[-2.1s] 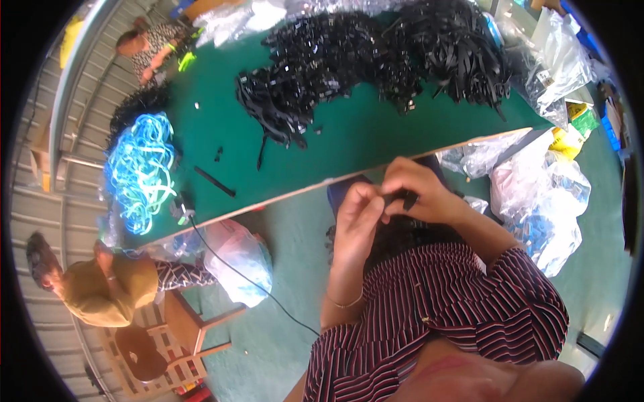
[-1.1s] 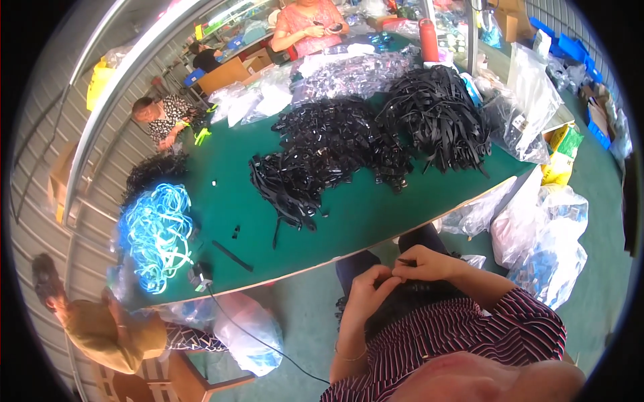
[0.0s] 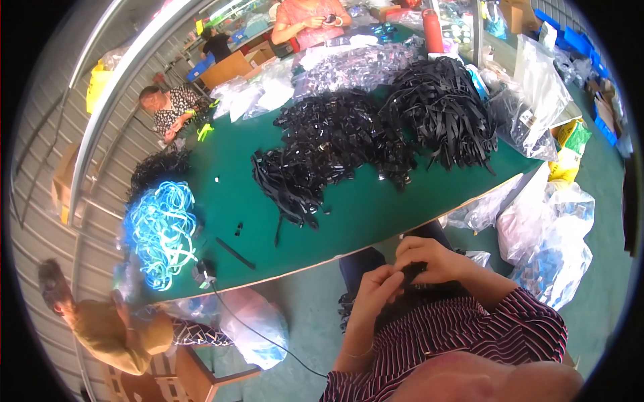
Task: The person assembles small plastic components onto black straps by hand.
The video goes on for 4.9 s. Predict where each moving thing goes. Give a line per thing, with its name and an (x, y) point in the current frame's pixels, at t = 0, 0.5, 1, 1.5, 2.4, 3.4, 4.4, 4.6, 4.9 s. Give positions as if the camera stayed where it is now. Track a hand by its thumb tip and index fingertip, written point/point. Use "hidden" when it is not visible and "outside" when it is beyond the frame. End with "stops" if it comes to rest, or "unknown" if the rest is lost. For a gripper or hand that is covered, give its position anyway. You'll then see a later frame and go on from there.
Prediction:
black strap with plastic buckle: (411, 271) (391, 253) (386, 255) (386, 264) (372, 265) (377, 269) (390, 273) (377, 267) (371, 274)
left hand: (398, 272)/(404, 276) (367, 265)/(379, 271) (358, 267)/(367, 257) (366, 261)/(381, 263) (347, 267)/(369, 276) (364, 267)/(377, 276) (381, 272)/(384, 265) (369, 269)/(373, 264) (357, 277)/(364, 278)
right hand: (406, 281)/(400, 267) (385, 267)/(382, 254) (391, 264)/(387, 248) (398, 258)/(391, 253) (385, 265)/(383, 259) (385, 272)/(383, 264) (396, 270)/(395, 269) (387, 272)/(384, 265) (377, 279)/(371, 270)

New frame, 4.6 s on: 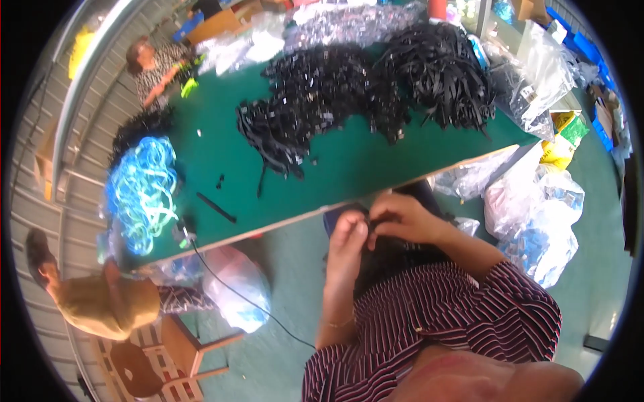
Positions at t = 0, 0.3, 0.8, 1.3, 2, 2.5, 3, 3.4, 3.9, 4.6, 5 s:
black strap with plastic buckle: (369, 221) (364, 228) (370, 226) (387, 221) (382, 239) (395, 248) (389, 210) (380, 219) (394, 241) (395, 250) hidden
left hand: (361, 222)/(365, 217) (349, 230)/(356, 231) (353, 234)/(355, 229) (374, 223)/(370, 221) (386, 242)/(380, 241) (381, 243)/(387, 247) (370, 218)/(377, 222) (358, 225)/(368, 230) (363, 268)/(364, 255) (332, 250)/(325, 241) (302, 171)/(291, 175)
right hand: (379, 228)/(376, 219) (370, 233)/(364, 222) (368, 238)/(363, 224) (383, 233)/(378, 216) (381, 235)/(396, 242) (398, 243)/(404, 243) (386, 222)/(381, 208) (381, 229)/(373, 213) (420, 241)/(412, 229) (428, 260)/(420, 249) (429, 256)/(423, 245)

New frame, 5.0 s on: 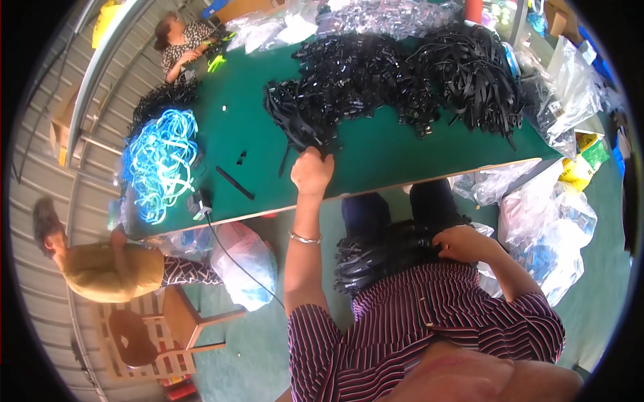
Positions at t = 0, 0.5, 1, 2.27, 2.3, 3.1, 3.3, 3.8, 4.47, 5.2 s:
black strap with slider: hidden (315, 151) (321, 161) (361, 179) (362, 183) (383, 175) (383, 173) (377, 166) stops
plain black strap: hidden hidden (465, 96) (366, 152) (369, 154) (383, 153) (381, 152) (380, 154) (383, 147) (382, 147)
left hand: (326, 155)/(314, 157) (311, 163)/(312, 156) (325, 176)/(326, 168) (363, 192)/(371, 190) (361, 191)/(369, 189) (385, 214)/(388, 214) (388, 211)/(390, 212) (374, 210)/(370, 200) (273, 175)/(264, 159) (180, 157)/(163, 156)
right hand: (443, 255)/(438, 243) (458, 156)/(456, 150) (461, 106)/(462, 101) (365, 141)/(363, 142) (367, 145)/(365, 147) (373, 142)/(367, 149) (370, 142)/(362, 147) (366, 147)/(359, 149) (372, 144)/(363, 145) (372, 144)/(363, 149)

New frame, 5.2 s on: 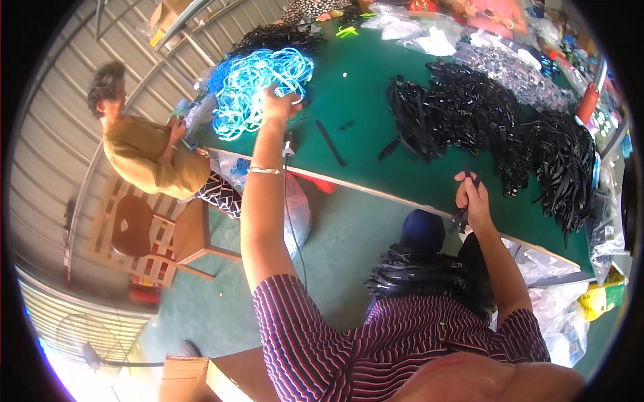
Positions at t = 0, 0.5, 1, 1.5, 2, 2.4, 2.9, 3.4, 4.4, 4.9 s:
small black plastic buckle: hidden hidden hidden hidden hidden hidden (438, 137) (453, 179) stops
left hand: (294, 94)/(276, 85) (318, 115)/(301, 105) (307, 101)/(292, 90) (385, 141)/(386, 134) (443, 138)/(440, 125) (442, 139)/(439, 132) (436, 136)/(437, 131) (441, 175)/(447, 172) (451, 185)/(456, 185) (451, 184)/(456, 185)

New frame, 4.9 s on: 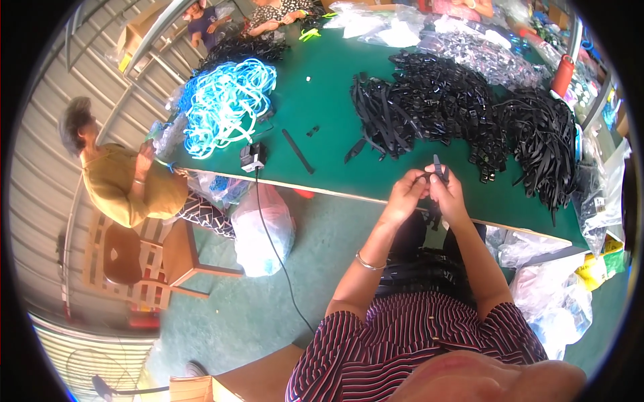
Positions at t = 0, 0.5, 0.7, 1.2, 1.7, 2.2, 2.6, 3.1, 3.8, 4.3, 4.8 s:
black strap with slider: (437, 186) (436, 185) (436, 185) (436, 184) (435, 185) (443, 195) (454, 219) (455, 221) (449, 238) (456, 235) (445, 236)
plain black strap: (445, 178) (444, 178) (444, 178) (445, 177) (445, 178) (455, 186) (469, 210) hidden hidden hidden hidden
small black plastic buckle: (426, 177) (425, 177) (425, 177) (425, 176) (424, 177) (426, 182) (439, 211) (438, 214) (437, 229) (432, 234) (428, 239)
left hand: (423, 178)/(429, 178) (423, 178)/(429, 178) (423, 178)/(429, 178) (423, 179)/(428, 177) (423, 179)/(429, 177) (420, 184)/(426, 181) (430, 201)/(435, 201) (426, 204)/(438, 217) (426, 218)/(441, 230) (429, 233)/(429, 232) (422, 236)/(427, 229)
right hand: (433, 177)/(428, 169) (433, 177)/(428, 170) (432, 177)/(428, 170) (433, 176)/(428, 170) (433, 177)/(428, 170) (443, 179)/(435, 172) (461, 202)/(446, 199) (450, 221)/(446, 202) (443, 237)/(441, 214) (447, 236)/(447, 238) (442, 233)/(438, 236)

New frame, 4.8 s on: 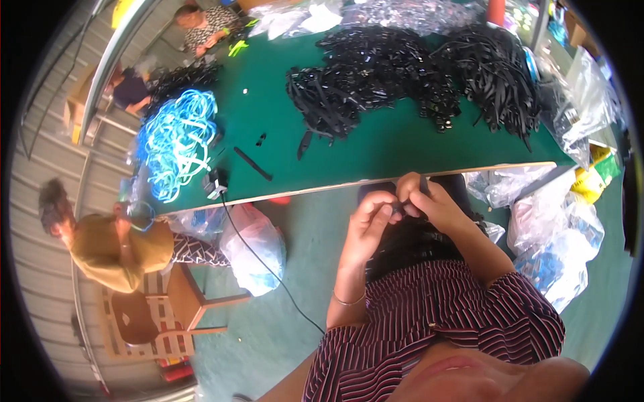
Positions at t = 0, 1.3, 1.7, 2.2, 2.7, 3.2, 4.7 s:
black strap with slider: (413, 199) (408, 209) (417, 204) (426, 223) (413, 219) (417, 206) (398, 199)
small black plastic buckle: (396, 208) hidden hidden (409, 235) (399, 217) (396, 211) (389, 197)
left hand: (389, 207)/(392, 198) (392, 206)/(389, 205) (405, 211)/(399, 205) (400, 230)/(402, 237) (390, 216)/(399, 222) (390, 207)/(396, 218) (399, 202)/(395, 194)
right hand: (408, 197)/(405, 201) (396, 213)/(392, 198) (407, 203)/(411, 207) (415, 224)/(425, 234) (395, 230)/(391, 215) (403, 219)/(401, 203) (403, 212)/(396, 203)

